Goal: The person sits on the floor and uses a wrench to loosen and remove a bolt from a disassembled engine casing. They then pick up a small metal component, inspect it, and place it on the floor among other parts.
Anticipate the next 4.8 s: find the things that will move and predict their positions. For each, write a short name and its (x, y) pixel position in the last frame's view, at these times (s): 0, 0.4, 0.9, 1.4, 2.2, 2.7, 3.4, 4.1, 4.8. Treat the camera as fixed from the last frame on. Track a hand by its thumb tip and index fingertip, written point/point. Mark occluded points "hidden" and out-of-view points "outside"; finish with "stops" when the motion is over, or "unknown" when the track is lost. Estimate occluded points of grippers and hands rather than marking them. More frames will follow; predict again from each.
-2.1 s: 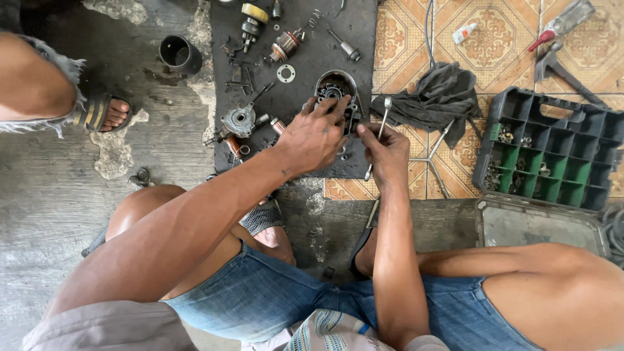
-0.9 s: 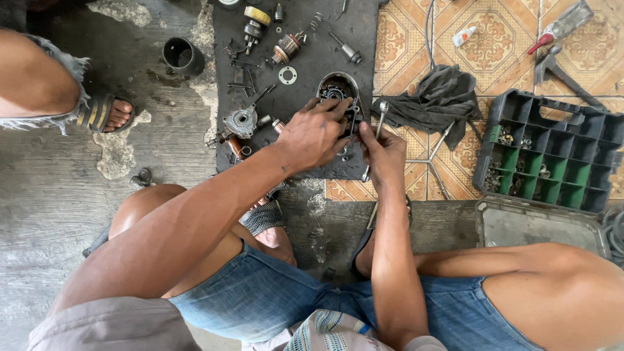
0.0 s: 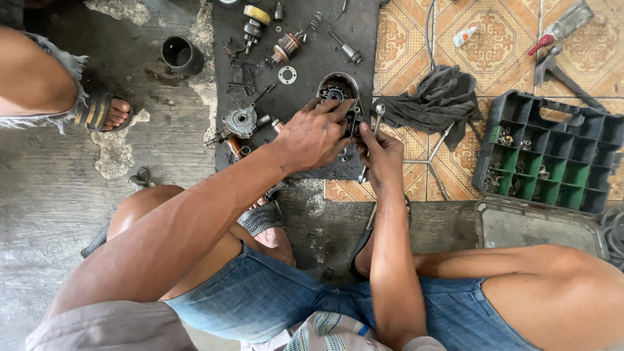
small silver wrench: (371, 143) (372, 145) (378, 142) (377, 144) (389, 146) (379, 156) (376, 156) hidden hidden
left hand: (348, 144)/(342, 126) (348, 143)/(342, 125) (349, 142)/(342, 126) (348, 142)/(342, 124) (347, 144)/(343, 124) (348, 143)/(345, 123) (349, 146)/(343, 128) (343, 131)/(344, 127) (344, 132)/(346, 126)
right hand: (361, 127)/(357, 135) (363, 126)/(357, 134) (360, 130)/(362, 131) (363, 128)/(364, 129) (380, 126)/(377, 133) (374, 159)/(376, 158) (355, 163)/(359, 153) (361, 130)/(363, 128) (355, 133)/(359, 129)

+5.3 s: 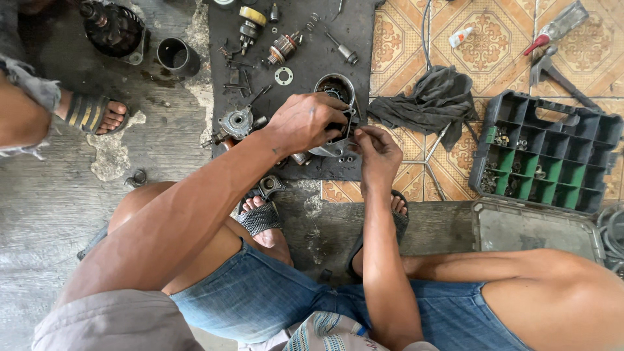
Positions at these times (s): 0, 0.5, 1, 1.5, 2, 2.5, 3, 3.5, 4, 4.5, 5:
copper terminal bolt: hidden hidden hidden hidden hidden hidden hidden (355, 122) (374, 135) (386, 145) (391, 146)
left hand: (338, 133)/(341, 127) (339, 134)/(343, 126) (338, 133)/(344, 124) (339, 133)/(344, 124) (339, 133)/(342, 125) (340, 134)/(338, 124) (339, 135)/(337, 124) (340, 130)/(338, 117) (368, 143)/(372, 135) (379, 151)/(385, 138) (384, 151)/(398, 141)
right hand: (357, 131)/(360, 129) (350, 132)/(355, 134) (365, 129)/(369, 134) (351, 149)/(358, 148) (351, 135)/(353, 130) (352, 129)/(351, 129) (350, 128)/(349, 129) (367, 124)/(365, 118) (372, 142)/(379, 128) (382, 157)/(395, 134) (386, 161)/(399, 137)

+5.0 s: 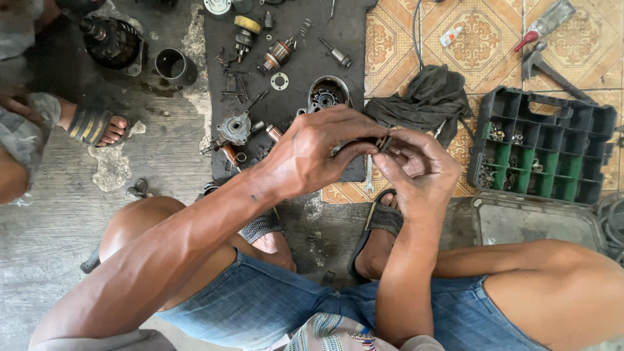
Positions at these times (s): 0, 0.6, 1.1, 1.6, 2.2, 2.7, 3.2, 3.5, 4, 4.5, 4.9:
copper terminal bolt: (382, 142) (385, 148) (387, 147) (381, 144) (381, 155) (375, 154) (366, 144) (357, 121) (360, 128) (377, 144) (376, 143)
small dark metal contact piece: (386, 142) (385, 145) (387, 144) (382, 143) (386, 157) (385, 159) (410, 152) (372, 152) hidden hidden hidden
left hand: (375, 146)/(387, 135) (374, 154)/(382, 144) (373, 152)/(385, 140) (370, 152)/(378, 139) (377, 161)/(380, 146) (372, 161)/(371, 147) (358, 149)/(361, 134) (344, 126)/(347, 117) (352, 132)/(353, 126) (365, 152)/(371, 139) (364, 150)/(373, 132)
right hand: (379, 157)/(391, 134) (383, 154)/(392, 136) (383, 153)/(393, 134) (374, 159)/(389, 139) (372, 162)/(386, 146) (366, 163)/(380, 148) (396, 152)/(407, 137) (362, 155)/(368, 147) (361, 153)/(363, 144) (383, 154)/(392, 144) (383, 150)/(390, 144)

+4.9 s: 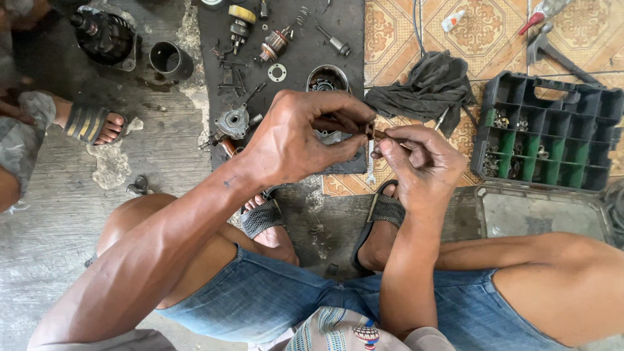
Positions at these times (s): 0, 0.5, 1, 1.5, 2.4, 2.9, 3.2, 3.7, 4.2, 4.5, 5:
copper terminal bolt: (376, 133) (370, 134) (362, 138) (344, 119) (341, 122) (362, 141) (362, 142) (372, 144) (373, 146) (379, 131) (360, 150)
left hand: (364, 139)/(373, 121) (372, 148)/(378, 122) (372, 153)/(376, 130) (357, 133)/(356, 111) (357, 138)/(355, 115) (364, 152)/(360, 139) (362, 150)/(364, 138) (368, 151)/(369, 139) (371, 150)/(367, 137) (354, 135)/(352, 113) (312, 93)/(314, 65)
right hand: (384, 139)/(391, 133) (380, 141)/(387, 136) (386, 142)/(388, 131) (346, 162)/(352, 154) (339, 153)/(344, 149) (371, 140)/(367, 120) (362, 152)/(369, 134) (371, 149)/(377, 136) (373, 153)/(377, 142) (379, 134)/(378, 124) (350, 150)/(352, 147)

